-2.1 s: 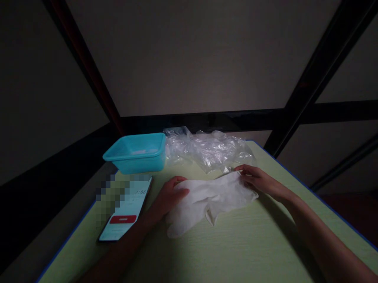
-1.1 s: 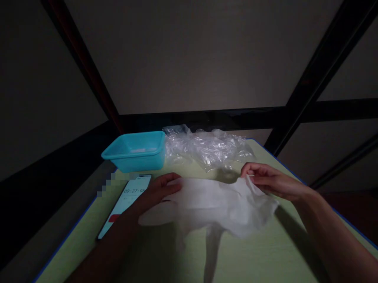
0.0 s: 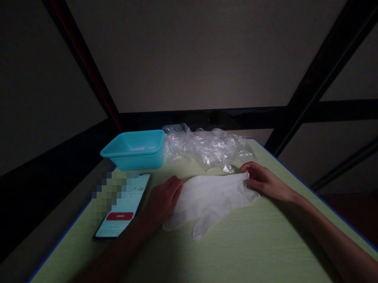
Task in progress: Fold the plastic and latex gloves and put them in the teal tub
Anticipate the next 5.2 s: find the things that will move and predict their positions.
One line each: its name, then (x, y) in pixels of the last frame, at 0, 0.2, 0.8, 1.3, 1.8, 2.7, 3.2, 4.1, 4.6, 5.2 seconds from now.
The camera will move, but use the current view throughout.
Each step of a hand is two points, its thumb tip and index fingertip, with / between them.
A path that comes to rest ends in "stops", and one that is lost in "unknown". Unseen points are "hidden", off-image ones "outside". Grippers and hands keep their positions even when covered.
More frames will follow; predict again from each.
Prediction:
white latex glove: (210, 199) (209, 198) (210, 199) (210, 199) (214, 203) (216, 205) (213, 204) (217, 206) (219, 205) (212, 208)
left hand: (180, 185)/(183, 188) (181, 187)/(185, 189) (180, 187)/(184, 189) (181, 188)/(184, 190) (183, 204)/(189, 203) (190, 229)/(192, 228) (190, 208)/(194, 214) (206, 231)/(213, 205) (210, 252)/(222, 213) (190, 194)/(191, 196)
right hand: (244, 183)/(240, 172) (241, 185)/(236, 169) (244, 184)/(238, 168) (243, 181)/(247, 182) (245, 182)/(249, 185) (250, 176)/(245, 181) (234, 224)/(220, 224) (226, 200)/(208, 183) (218, 205)/(218, 181) (234, 187)/(229, 178)

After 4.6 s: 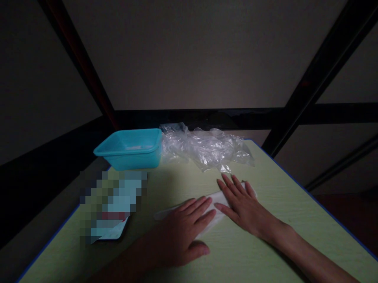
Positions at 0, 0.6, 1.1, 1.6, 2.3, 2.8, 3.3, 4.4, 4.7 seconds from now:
white latex glove: (216, 206) (209, 209) (209, 208) (209, 206) (210, 207) (211, 209) (213, 208) (217, 207) (219, 206)
left hand: (206, 254)/(218, 214) (187, 195)/(188, 197) (183, 207)/(183, 206) (177, 216)/(177, 211) (170, 226)/(170, 226) (166, 233)/(170, 233) (188, 238)/(185, 245) (209, 247)/(214, 209) (208, 248)/(212, 209)
right hand: (215, 206)/(215, 182) (232, 187)/(227, 178) (238, 186)/(241, 185) (238, 186)/(242, 184) (238, 186)/(243, 184) (237, 187)/(243, 184) (238, 187)/(242, 184) (238, 186)/(244, 185) (244, 179)/(252, 184)

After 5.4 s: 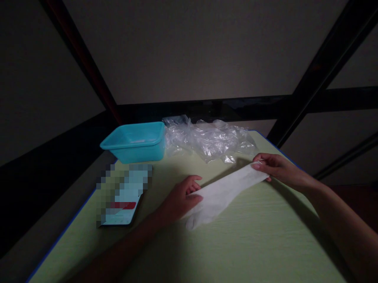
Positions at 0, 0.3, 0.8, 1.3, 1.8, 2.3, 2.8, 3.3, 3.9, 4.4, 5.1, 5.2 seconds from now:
white latex glove: (223, 191) (222, 190) (218, 163) (214, 182) (213, 184) (216, 181) (220, 183) (227, 190) (228, 189) (223, 190) (217, 202) (218, 203)
left hand: (199, 198)/(202, 181) (198, 203)/(201, 193) (176, 171)/(179, 173) (173, 192)/(186, 188) (203, 206)/(202, 180) (201, 203)/(200, 178) (191, 190)/(194, 178) (212, 232)/(221, 212) (221, 250)/(227, 213) (201, 192)/(207, 190) (196, 208)/(212, 192) (195, 208)/(216, 204)
right hand: (251, 165)/(257, 170) (256, 165)/(257, 167) (261, 159)/(260, 159) (253, 171)/(250, 174) (246, 182)/(254, 175) (248, 171)/(250, 166) (258, 170)/(258, 163) (255, 161)/(258, 157) (254, 156)/(260, 152) (232, 158)/(234, 146) (229, 171)/(229, 169) (230, 171)/(233, 168)

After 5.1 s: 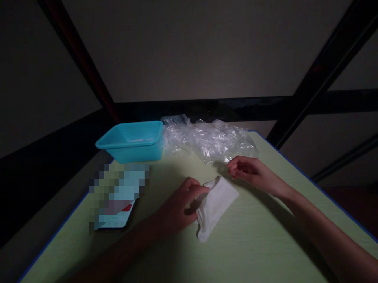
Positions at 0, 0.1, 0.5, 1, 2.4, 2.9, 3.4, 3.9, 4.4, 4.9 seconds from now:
white latex glove: (216, 204) (216, 206) (215, 204) (214, 205) (214, 205) (212, 206) (217, 193) (206, 190) stops
left hand: (194, 211)/(211, 194) (193, 211)/(215, 207) (201, 222)/(205, 229) (196, 223)/(202, 230) (197, 227)/(202, 231) (197, 200)/(200, 184) (209, 213)/(209, 190) (178, 190)/(188, 194) (193, 205)/(200, 200) (197, 195)/(198, 202)
right hand: (228, 173)/(228, 171) (229, 173)/(232, 170) (220, 180)/(222, 178) (217, 181)/(220, 180) (222, 191)/(219, 173) (221, 193)/(214, 175) (228, 181)/(223, 163) (225, 183)/(221, 193) (220, 201)/(216, 201) (218, 200)/(215, 199)

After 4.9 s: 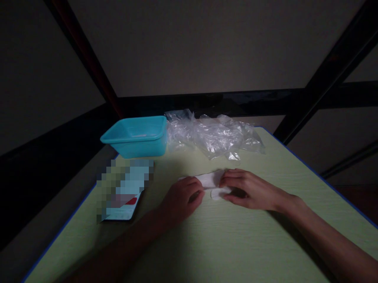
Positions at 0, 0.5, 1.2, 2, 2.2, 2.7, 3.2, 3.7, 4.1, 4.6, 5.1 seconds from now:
white latex glove: (210, 184) (209, 185) (209, 184) (208, 182) (208, 182) (211, 179) (211, 179) (210, 180) (217, 191) (219, 188) (220, 194)
left hand: (201, 191)/(203, 197) (195, 182)/(199, 179) (196, 183)/(200, 184) (196, 182)/(199, 183) (196, 181)/(203, 182) (207, 189)/(212, 187) (206, 188)/(212, 186) (197, 186)/(202, 168) (201, 198)/(206, 186) (221, 213)/(230, 201) (222, 214)/(229, 200)
right hand: (223, 195)/(220, 194) (221, 182)/(215, 181) (223, 197)/(225, 199) (219, 184)/(221, 189) (218, 183)/(219, 186) (219, 179)/(223, 170) (217, 182)/(222, 162) (221, 177)/(225, 159) (226, 178)/(227, 160) (224, 177)/(224, 160) (225, 192)/(218, 172)

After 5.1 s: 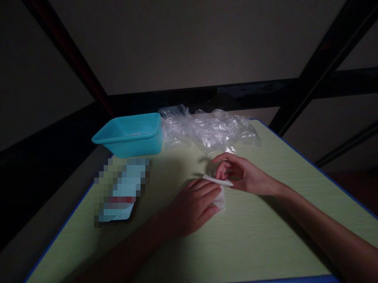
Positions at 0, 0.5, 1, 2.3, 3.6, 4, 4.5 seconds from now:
white latex glove: (217, 189) (216, 193) (213, 197) (214, 200) (212, 202) (212, 203) (213, 199)
left hand: (220, 208)/(227, 193) (217, 214)/(224, 200) (190, 182)/(196, 189) (200, 187)/(204, 190) (208, 207)/(211, 189) (207, 209)/(213, 191) (208, 212)/(210, 176)
right hand: (222, 186)/(214, 166) (220, 192)/(213, 179) (226, 195)/(223, 203) (227, 199)/(227, 211) (216, 209)/(222, 210) (214, 213)/(223, 214) (220, 211)/(219, 190)

